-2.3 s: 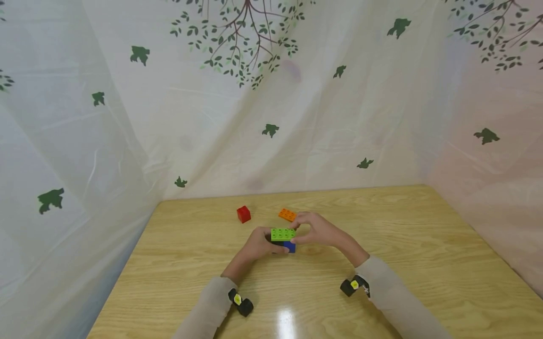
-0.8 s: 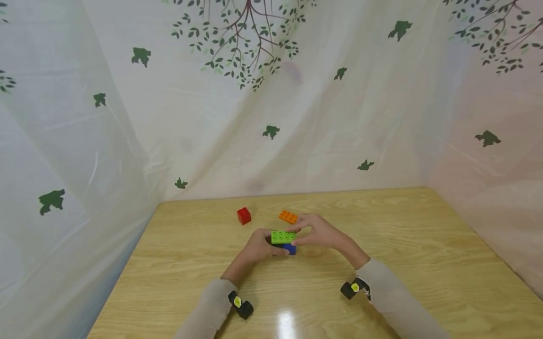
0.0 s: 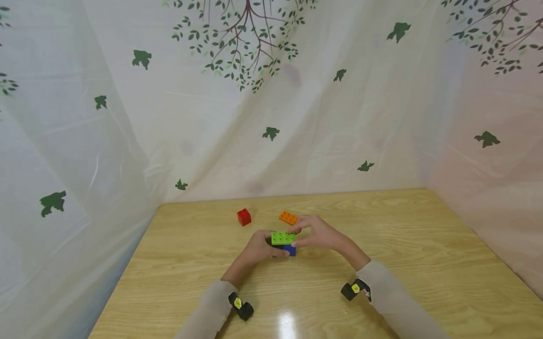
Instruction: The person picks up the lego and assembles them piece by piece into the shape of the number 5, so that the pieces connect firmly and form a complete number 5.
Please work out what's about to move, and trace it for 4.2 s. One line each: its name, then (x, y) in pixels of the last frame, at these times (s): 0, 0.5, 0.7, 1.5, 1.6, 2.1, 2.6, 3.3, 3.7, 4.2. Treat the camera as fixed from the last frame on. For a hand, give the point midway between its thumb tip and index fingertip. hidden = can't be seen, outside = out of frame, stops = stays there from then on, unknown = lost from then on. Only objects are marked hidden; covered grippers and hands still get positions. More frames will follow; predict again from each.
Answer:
left hand: (289, 248) (289, 249) (289, 248) (280, 239) (276, 237) (261, 217) (243, 203) (243, 215) (242, 219) (242, 220)

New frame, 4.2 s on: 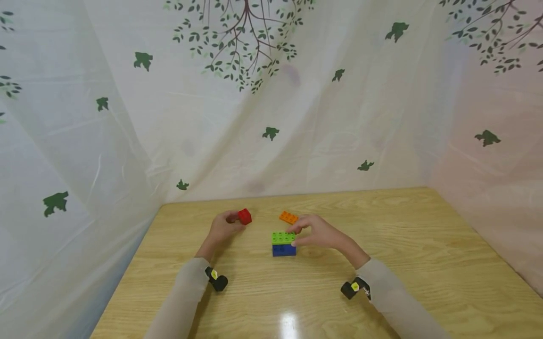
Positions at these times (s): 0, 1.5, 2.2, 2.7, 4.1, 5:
red square lego brick: (244, 217) (245, 215) (242, 209) (254, 206) (272, 222) (276, 227)
left hand: (243, 220) (246, 220) (242, 215) (253, 211) (272, 226) (276, 231)

